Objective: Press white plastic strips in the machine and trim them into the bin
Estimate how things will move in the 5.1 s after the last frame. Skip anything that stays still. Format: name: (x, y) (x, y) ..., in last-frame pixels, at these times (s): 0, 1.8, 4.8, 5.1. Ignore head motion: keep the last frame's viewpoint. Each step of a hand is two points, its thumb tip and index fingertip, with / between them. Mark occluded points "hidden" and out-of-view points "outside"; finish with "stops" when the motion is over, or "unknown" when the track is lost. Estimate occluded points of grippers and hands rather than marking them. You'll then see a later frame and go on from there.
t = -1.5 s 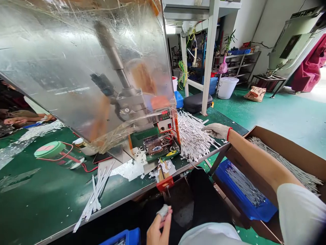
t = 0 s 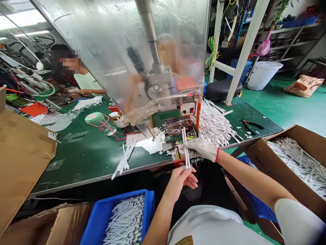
black-handled cutting pliers: (252, 126) (252, 126) hidden (186, 157)
white plastic strip: hidden hidden (115, 137) (147, 181)
left hand: (193, 168)/(195, 173) (186, 157)/(194, 166) (118, 139)/(116, 138) (152, 165)/(151, 158)
right hand: (184, 144)/(184, 150) (175, 133)/(175, 137) unknown

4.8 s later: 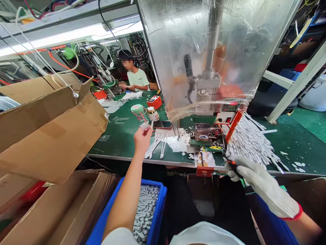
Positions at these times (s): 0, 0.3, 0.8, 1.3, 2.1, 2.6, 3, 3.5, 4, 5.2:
black-handled cutting pliers: hidden (209, 165) (202, 166) (201, 166) (230, 183) (222, 186) (221, 188) (208, 163) (203, 167) (297, 146)
white plastic strip: (151, 128) (170, 176) (176, 186) (178, 187) (164, 146) stops
white plastic strip: hidden hidden hidden hidden hidden hidden (156, 149) (175, 178) (185, 195) hidden
left hand: (153, 130)/(152, 129) (179, 162)/(178, 156) (185, 170)/(185, 162) (185, 171)/(185, 162) (156, 138)/(155, 138) (164, 137)/(161, 138) (164, 134)/(162, 135) (178, 164)/(179, 154) (187, 179)/(190, 169) unknown

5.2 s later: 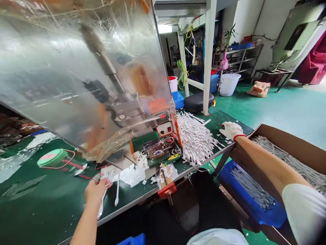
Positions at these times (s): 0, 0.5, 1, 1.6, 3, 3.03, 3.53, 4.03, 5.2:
pair of white plastic strips: hidden hidden (209, 126) (188, 162) (163, 171) (163, 171) (164, 171) (164, 172) (164, 175)

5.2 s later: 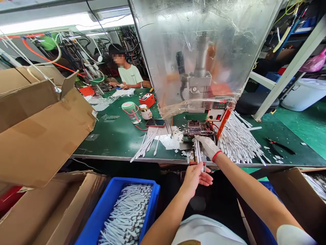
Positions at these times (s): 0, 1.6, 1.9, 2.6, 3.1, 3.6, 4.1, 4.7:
pair of white plastic strips: (198, 152) (150, 145) hidden hidden hidden hidden hidden hidden
pair of white plastic strips: hidden hidden (258, 137) (215, 152) (198, 150) stops
left hand: (204, 160)/(211, 172) (150, 153)/(147, 160) (183, 181)/(182, 184) (218, 177)/(215, 184) (205, 167)/(207, 172) (204, 164)/(206, 174) (203, 161)/(208, 172) (203, 161)/(208, 173)
right hand: (195, 136)/(194, 140) (255, 141)/(259, 140) (252, 146)/(254, 151) (209, 165)/(212, 169) (196, 148)/(198, 152) (194, 146)/(198, 151) (194, 142)/(193, 145) (194, 137)/(192, 141)

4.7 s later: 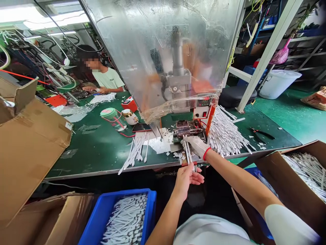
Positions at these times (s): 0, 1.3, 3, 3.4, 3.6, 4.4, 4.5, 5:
pair of white plastic strips: hidden hidden hidden (239, 139) (226, 142) (211, 149) (208, 149) (191, 151)

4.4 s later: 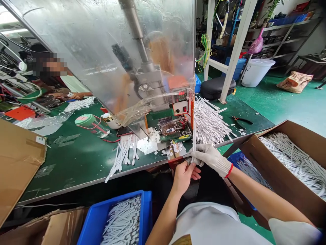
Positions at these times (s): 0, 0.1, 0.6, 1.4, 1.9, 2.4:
pair of white plastic strips: (194, 142) (191, 143) (175, 147) (171, 147) stops
left hand: (196, 161)/(195, 169) (195, 163)/(195, 170) (183, 165)/(186, 168) (178, 160)/(184, 169) (177, 156)/(185, 165) (176, 157)/(186, 165)
right hand: (191, 153)/(192, 156) (189, 155)/(192, 159) (173, 149)/(176, 154) (170, 145)/(171, 149) (167, 134)/(168, 139) (166, 134)/(168, 138)

